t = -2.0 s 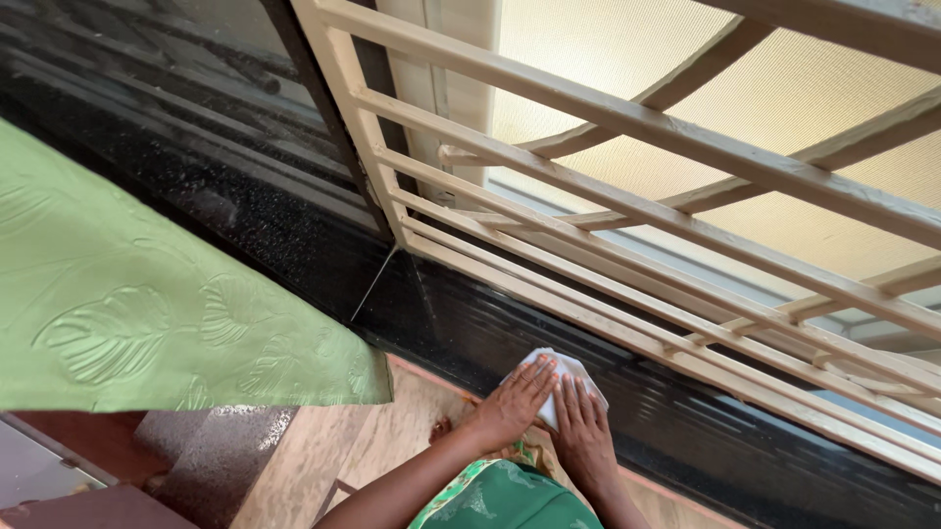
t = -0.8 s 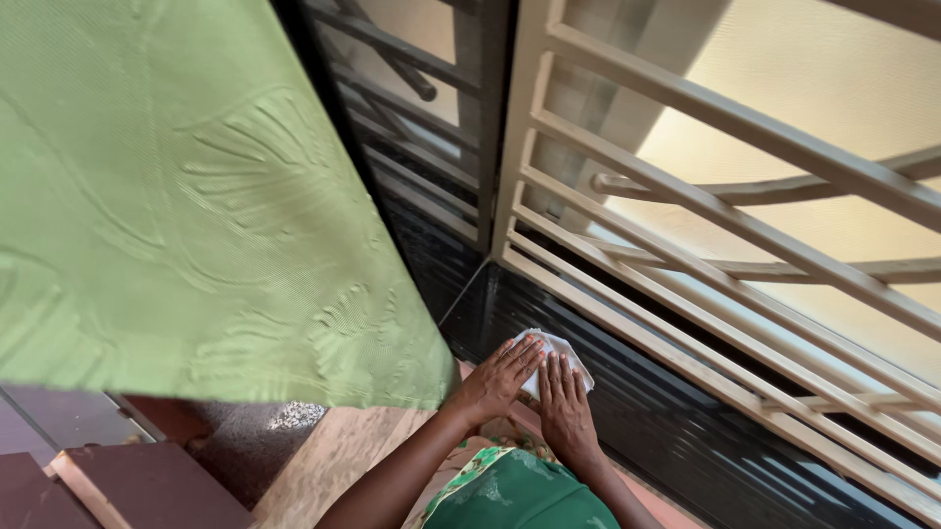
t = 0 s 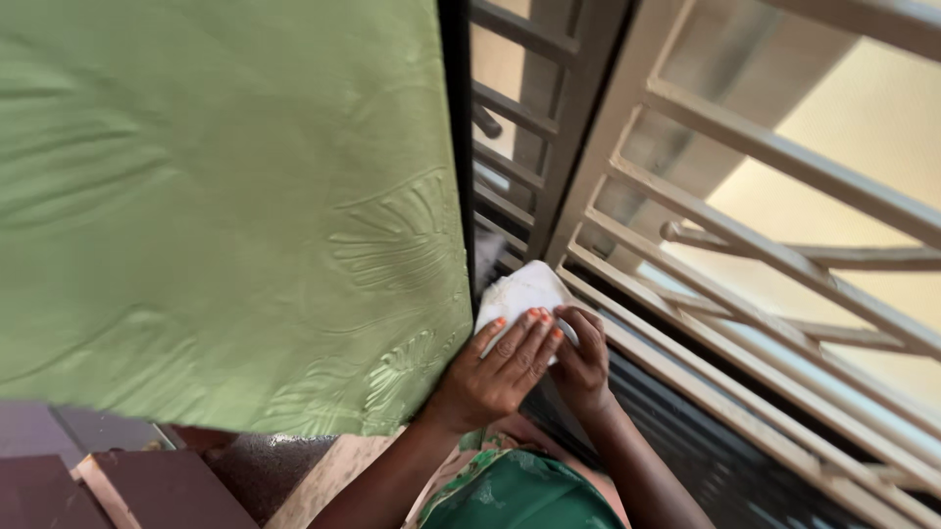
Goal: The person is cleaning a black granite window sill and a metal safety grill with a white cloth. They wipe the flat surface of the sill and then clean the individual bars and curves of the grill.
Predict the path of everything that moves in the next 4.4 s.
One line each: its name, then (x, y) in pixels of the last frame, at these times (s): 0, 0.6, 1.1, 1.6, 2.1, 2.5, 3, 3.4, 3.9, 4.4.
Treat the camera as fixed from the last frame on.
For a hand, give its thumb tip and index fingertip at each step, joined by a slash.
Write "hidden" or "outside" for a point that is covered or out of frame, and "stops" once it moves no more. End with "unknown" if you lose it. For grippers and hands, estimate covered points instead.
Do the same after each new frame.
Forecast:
white cloth: (525, 306) (462, 286) (455, 217) (469, 204) (459, 180) (424, 46) outside outside outside outside
left hand: (535, 362)/(554, 329) (465, 331)/(473, 294) (464, 267)/(473, 224) (466, 261)/(465, 213) (452, 243)/(454, 188) (417, 133)/(416, 49) (396, 14)/outside outside outside (416, 41)/outside
right hand: (547, 338)/(549, 327) (488, 303)/(471, 287) (466, 231)/(464, 215) (491, 210)/(470, 198) (471, 186)/(462, 175) (455, 83)/(432, 45) outside outside outside outside

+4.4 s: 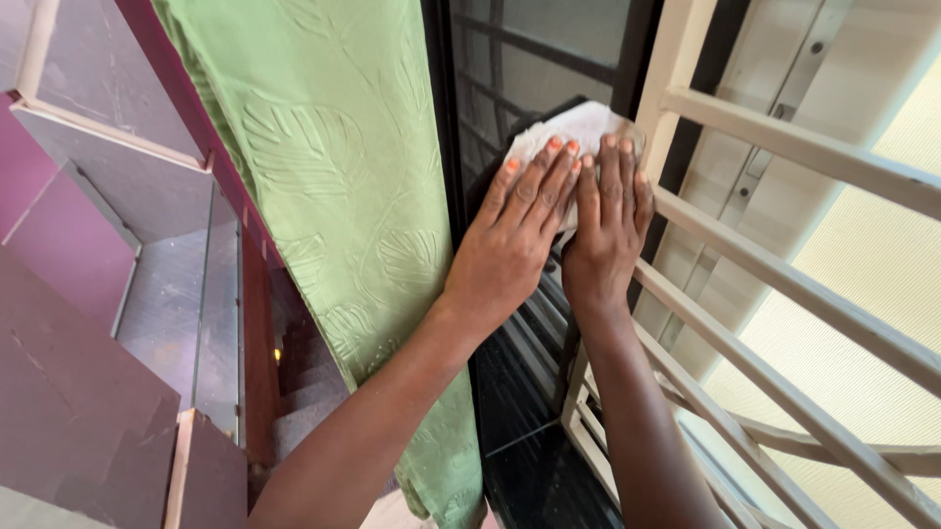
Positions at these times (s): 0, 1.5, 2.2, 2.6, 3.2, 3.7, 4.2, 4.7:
white cloth: (575, 156) (555, 408) (523, 438) (502, 456) (530, 460) (528, 444) (541, 456) (569, 476)
left hand: (549, 223)/(575, 160) (535, 455)/(550, 415) (505, 485)/(514, 448) (490, 501)/(500, 468) (524, 512)/(526, 470) (526, 485)/(529, 439) (523, 480)/(548, 454) (555, 493)/(583, 473)
right hand: (587, 194)/(587, 158) (561, 440)/(559, 413) (532, 468)/(527, 445) (516, 478)/(510, 465) (557, 500)/(540, 467) (546, 462)/(538, 427) (547, 508)/(555, 467) (576, 524)/(584, 484)

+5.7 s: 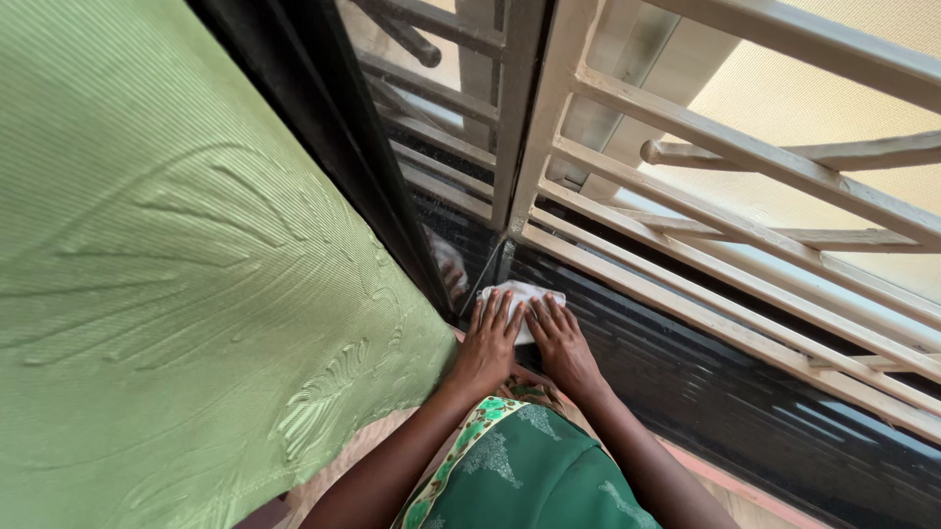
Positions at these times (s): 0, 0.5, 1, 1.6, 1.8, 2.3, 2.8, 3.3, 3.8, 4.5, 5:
white cloth: (523, 309) (559, 319) (583, 293) (573, 287) (576, 293) (601, 305) (620, 331) (573, 332) (656, 362) (663, 308) (704, 338)
left hand: (510, 340)/(520, 302) (543, 346)/(557, 314) (578, 330)/(581, 289) (563, 320)/(574, 284) (573, 320)/(584, 285) (591, 338)/(603, 302) (601, 361)/(621, 328) (567, 369)/(579, 329) (637, 390)/(654, 359) (660, 333)/(671, 298) (694, 369)/(708, 334)
right hand: (551, 337)/(529, 307) (580, 351)/(566, 320) (595, 328)/(589, 294) (587, 320)/(580, 287) (593, 322)/(589, 287) (620, 335)/(609, 306) (634, 365)/(627, 333) (601, 370)/(579, 334) (671, 395)/(664, 365) (686, 328)/(675, 302) (729, 372)/(713, 338)

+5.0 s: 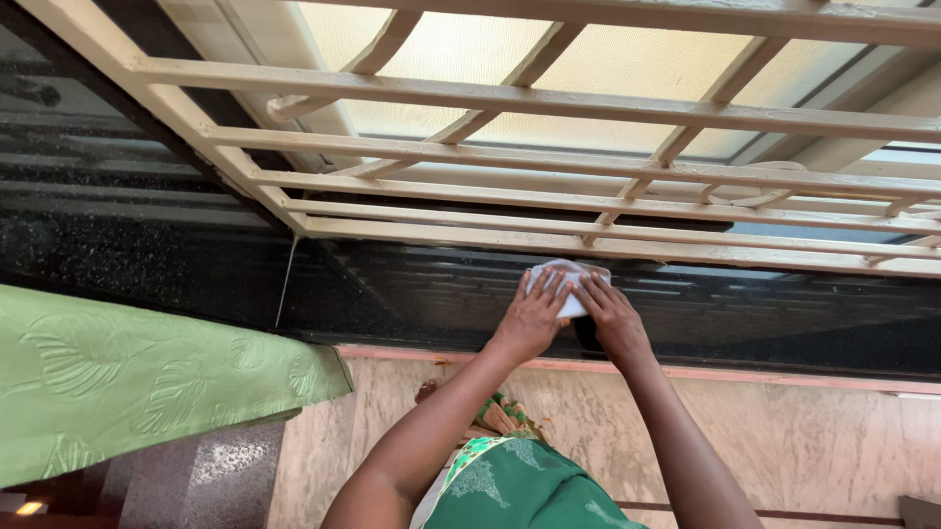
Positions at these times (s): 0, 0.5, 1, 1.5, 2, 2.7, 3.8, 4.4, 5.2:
white cloth: (568, 287) (537, 317) (551, 330) (528, 335) (493, 330) (442, 316) (546, 254) (515, 269) (411, 259)
left hand: (566, 319)/(569, 282) (529, 354)/(539, 314) (525, 358)/(549, 327) (497, 364)/(527, 333) (466, 357)/(491, 328) (443, 351)/(440, 314) (534, 272)/(551, 248) (500, 292)/(514, 266) (390, 277)/(403, 250)
right hand: (600, 311)/(575, 284) (568, 348)/(548, 318) (573, 360)/(559, 331) (557, 365)/(532, 343) (522, 359)/(493, 338) (475, 337)/(448, 315) (565, 278)/(560, 254) (544, 297)/(532, 271) (439, 285)/(420, 258)

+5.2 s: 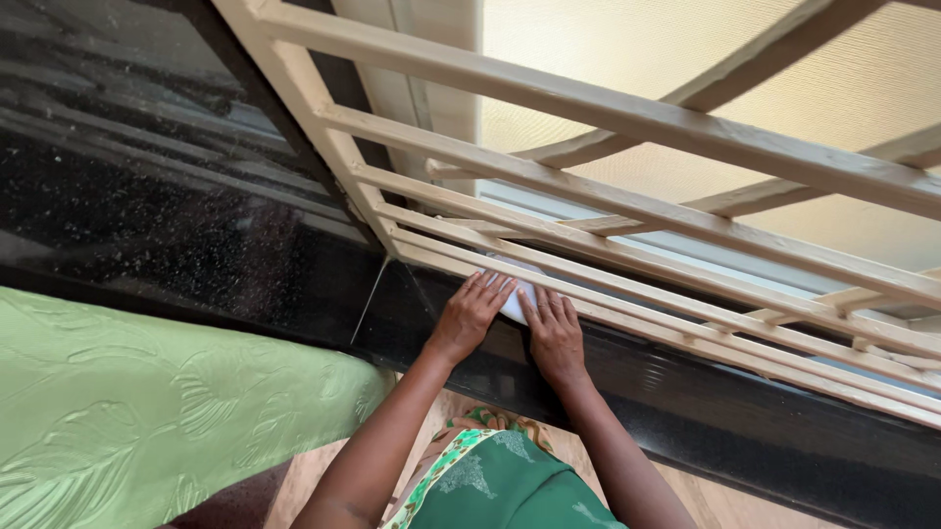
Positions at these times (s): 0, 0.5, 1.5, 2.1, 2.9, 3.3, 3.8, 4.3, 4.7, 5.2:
white cloth: (516, 291) (492, 289) (478, 301) (472, 272) (523, 294) (541, 302) (558, 316) (613, 357) (634, 366) (648, 365)
left hand: (494, 304)/(512, 281) (472, 299)/(487, 275) (460, 320)/(472, 295) (457, 287)/(471, 254) (500, 315)/(525, 290) (514, 319)/(539, 290) (532, 340)/(557, 315) (591, 366)/(618, 341) (602, 378)/(636, 358) (617, 381)/(650, 359)
right hand: (536, 321)/(525, 291) (513, 316)/(502, 285) (505, 328)/(484, 304) (504, 301)/(478, 270) (550, 311)/(530, 301) (571, 323)/(547, 294) (591, 344)/(568, 317) (645, 381)/(627, 352) (659, 393)/(641, 367) (680, 392)/(656, 367)

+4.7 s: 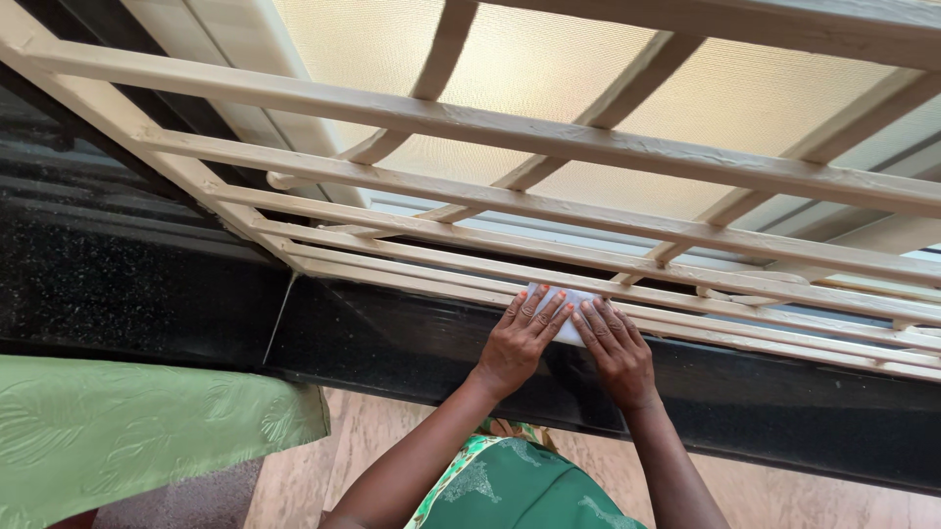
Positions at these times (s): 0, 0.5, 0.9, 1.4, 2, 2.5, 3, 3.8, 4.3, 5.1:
white cloth: (569, 312) (582, 309) (604, 288) (601, 274) (576, 261) (544, 260) (508, 260) (449, 254) (396, 239) (354, 211)
left hand: (541, 329)/(570, 303) (555, 329)/(583, 302) (577, 320)/(603, 291) (575, 296)/(596, 265) (548, 274)/(566, 239) (517, 279)/(532, 247) (478, 279)/(497, 249) (420, 254)/(440, 223) (378, 260)/(382, 226) (334, 245)/(337, 209)
right hand: (596, 334)/(575, 311) (614, 329)/(590, 309) (634, 315)/(613, 294) (631, 294)/(613, 275) (600, 284)/(576, 253) (573, 292)/(540, 261) (534, 295)/(502, 266) (484, 267)/(448, 245) (432, 271)/(391, 240) (396, 245)/(351, 228)

